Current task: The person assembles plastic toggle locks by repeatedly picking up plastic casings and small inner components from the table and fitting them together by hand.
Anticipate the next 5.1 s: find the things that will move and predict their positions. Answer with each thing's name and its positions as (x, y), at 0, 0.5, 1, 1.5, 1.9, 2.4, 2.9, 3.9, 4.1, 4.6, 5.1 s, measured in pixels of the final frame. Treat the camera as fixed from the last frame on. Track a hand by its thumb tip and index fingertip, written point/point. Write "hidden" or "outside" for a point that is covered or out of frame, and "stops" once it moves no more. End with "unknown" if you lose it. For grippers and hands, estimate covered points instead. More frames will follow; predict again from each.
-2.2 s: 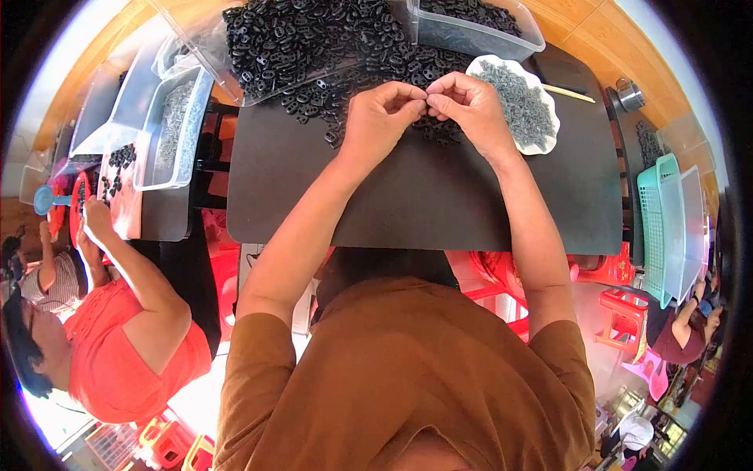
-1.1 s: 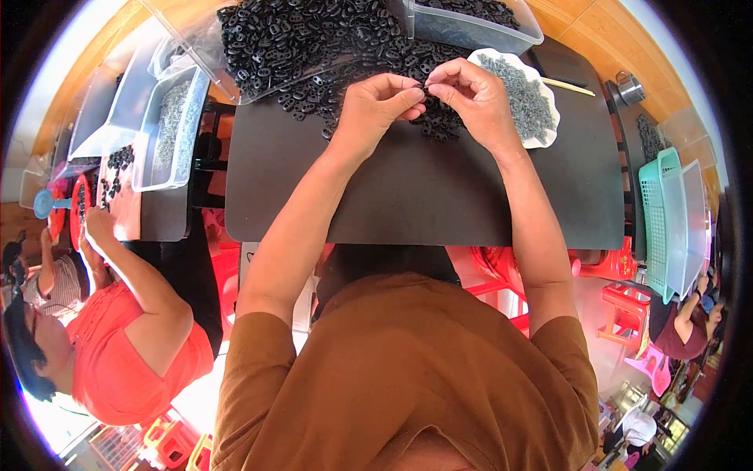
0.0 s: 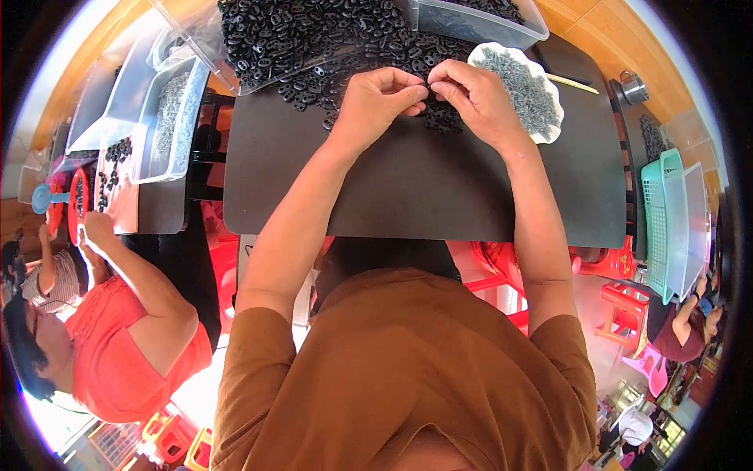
black plastic toggle casing: (427, 86) (425, 85) (421, 73) (437, 72) (445, 65) (427, 80) (425, 79) (415, 79) (415, 81) (388, 108) (386, 127)
black plastic toggle insert: hidden hidden hidden hidden hidden (404, 74) (409, 77) (410, 76) (411, 80) (386, 108) (383, 126)
left hand: (422, 89)/(420, 88) (424, 92)/(423, 90) (413, 76)/(417, 71) (368, 74)/(366, 71) (424, 113)/(427, 101) (399, 80)/(400, 68) (405, 82)/(405, 72) (405, 84)/(410, 69) (406, 85)/(411, 70) (379, 112)/(383, 102) (379, 130)/(380, 120)
right hand: (435, 87)/(437, 82) (433, 85)/(439, 84) (424, 80)/(426, 72) (441, 74)/(441, 74) (448, 68)/(447, 64) (430, 82)/(428, 78) (429, 79)/(426, 78) (422, 91)/(423, 78) (420, 91)/(422, 80) (389, 115)/(399, 110) (393, 133)/(397, 120)

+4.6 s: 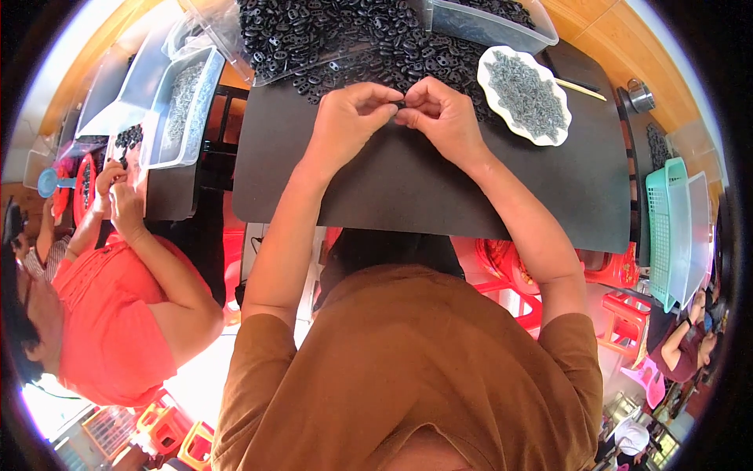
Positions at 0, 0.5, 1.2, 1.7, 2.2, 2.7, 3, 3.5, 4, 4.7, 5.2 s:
black plastic toggle casing: (400, 105) (397, 123) (397, 128) (396, 130) (413, 105) hidden hidden hidden hidden hidden hidden
black plastic toggle insert: (398, 105) (394, 122) (395, 128) (395, 130) (411, 105) hidden hidden hidden hidden hidden hidden
left hand: (391, 108)/(395, 99) (391, 126)/(391, 116) (390, 132)/(389, 125) (390, 133)/(391, 125) (385, 121)/(385, 112) (391, 124)/(392, 117) (382, 116)/(382, 107) (399, 115)/(404, 108) (420, 116)/(422, 109) (415, 91)/(416, 82) (417, 92)/(419, 85)
right hand: (401, 112)/(410, 107) (403, 130)/(408, 117) (401, 133)/(404, 123) (404, 131)/(408, 128) (417, 109)/(417, 101) (498, 36)/(499, 28) (448, 127)/(445, 114) (474, 93)/(474, 84) (505, 93)/(507, 92) (516, 81)/(516, 80) (518, 88)/(514, 82)

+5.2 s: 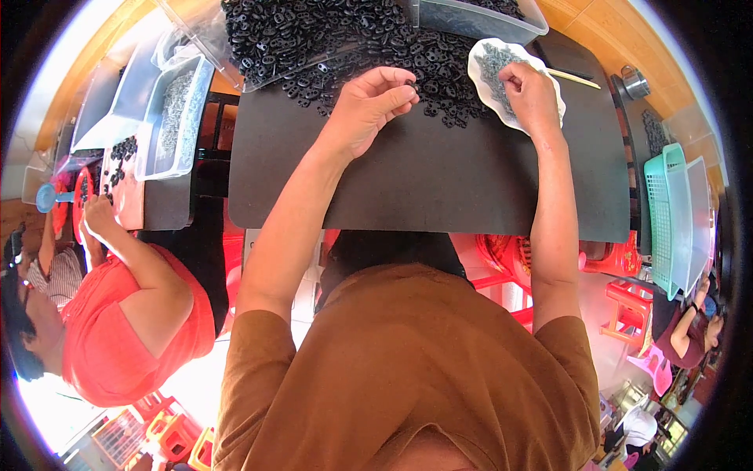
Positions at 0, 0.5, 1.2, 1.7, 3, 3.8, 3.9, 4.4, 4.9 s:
black plastic toggle casing: (415, 87) (408, 83) hidden hidden (427, 101) (493, 72) stops
left hand: (407, 89)/(408, 82) (405, 87)/(408, 82) (412, 116)/(416, 108) (412, 114)/(412, 111) (420, 104)/(424, 99) (493, 79)/(493, 69) stops
right hand: (511, 80)/(506, 74) (506, 87)/(506, 85) (503, 87)/(506, 85) (509, 77)/(511, 74) (514, 69)/(512, 64) (497, 77)/(497, 70) stops

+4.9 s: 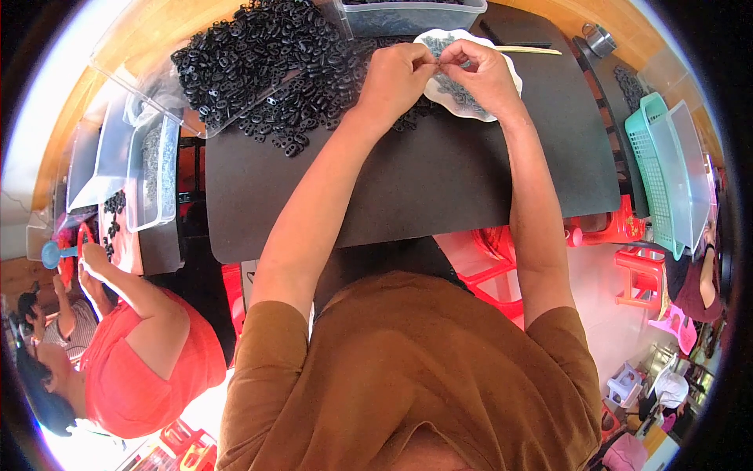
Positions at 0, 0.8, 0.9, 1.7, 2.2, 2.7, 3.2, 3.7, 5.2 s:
black plastic toggle casing: (438, 64) hidden hidden hidden (443, 58) (437, 59) (442, 53) (428, 66) (381, 71)
left hand: (435, 70)/(431, 66) (431, 64)/(426, 59) (431, 65)/(427, 57) (435, 51)/(440, 53) (438, 57)/(438, 59) (431, 55)/(433, 62) (440, 57)/(441, 60) (422, 65)/(423, 61) (379, 79)/(373, 67)
right hand: (444, 68)/(442, 63) (443, 63)/(438, 53) (445, 62)/(441, 57) (453, 51)/(463, 56) (446, 59)/(446, 68) (441, 63)/(445, 62) (450, 52)/(447, 56) (447, 54)/(448, 56) (389, 67)/(383, 54)

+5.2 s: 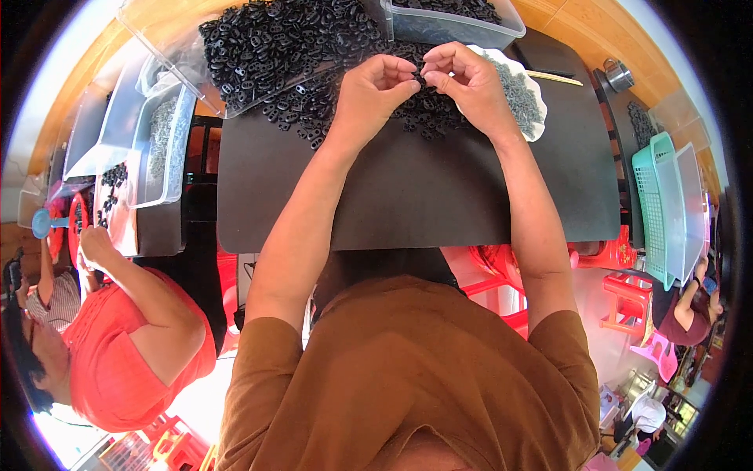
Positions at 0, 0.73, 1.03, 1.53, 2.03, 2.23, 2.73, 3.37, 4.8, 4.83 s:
black plastic toggle casing: (420, 78) (418, 79) (419, 79) (419, 80) (415, 77) (415, 74) (445, 69) (443, 73) (419, 92) (419, 92)
left hand: (417, 85)/(412, 72) (417, 87)/(413, 75) (417, 88)/(412, 76) (418, 90)/(412, 78) (416, 85)/(411, 74) (412, 82)/(407, 72) (391, 89)/(391, 82) (404, 107)/(406, 96) (411, 95)/(409, 78) (410, 95)/(409, 78)
right hand: (429, 75)/(425, 62) (426, 78)/(424, 71) (427, 81)/(425, 77) (427, 81)/(427, 82) (421, 78)/(424, 82) (420, 77)/(418, 81) (451, 69)/(451, 65) (446, 74)/(444, 69) (423, 93)/(422, 94) (423, 94)/(422, 94)

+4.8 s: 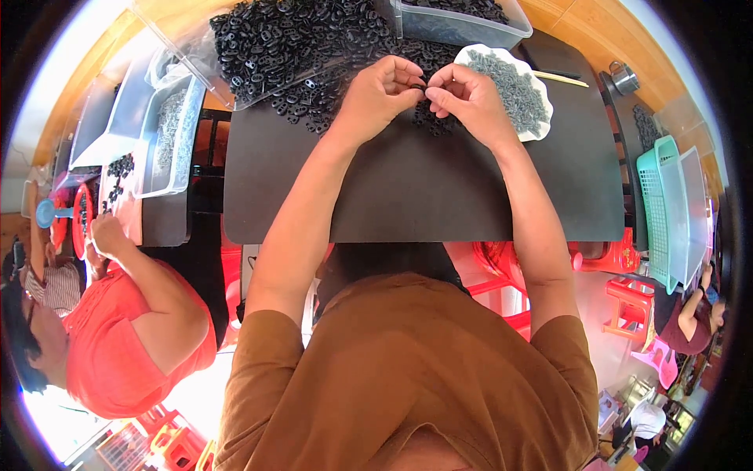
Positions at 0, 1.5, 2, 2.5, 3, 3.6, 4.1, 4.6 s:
black plastic toggle casing: (427, 88) (429, 87) (417, 87) (386, 117) (388, 134) (385, 132) (387, 135) (388, 138)
black plastic toggle insert: (420, 89) (420, 78) (414, 85) (384, 116) (386, 134) (383, 132) (385, 135) (387, 138)
left hand: (418, 91)/(418, 75) (415, 84)/(417, 68) (409, 92)/(411, 77) (379, 118)/(381, 110) (378, 136)/(380, 127) (379, 136)/(381, 123) (380, 139)/(381, 130) (382, 139)/(381, 131)
right hand: (431, 91)/(430, 91) (432, 90)/(431, 85) (420, 98)/(426, 90) (393, 123)/(395, 118) (392, 136)/(395, 126) (394, 134)/(394, 128) (394, 137)/(395, 132) (395, 139)/(398, 136)

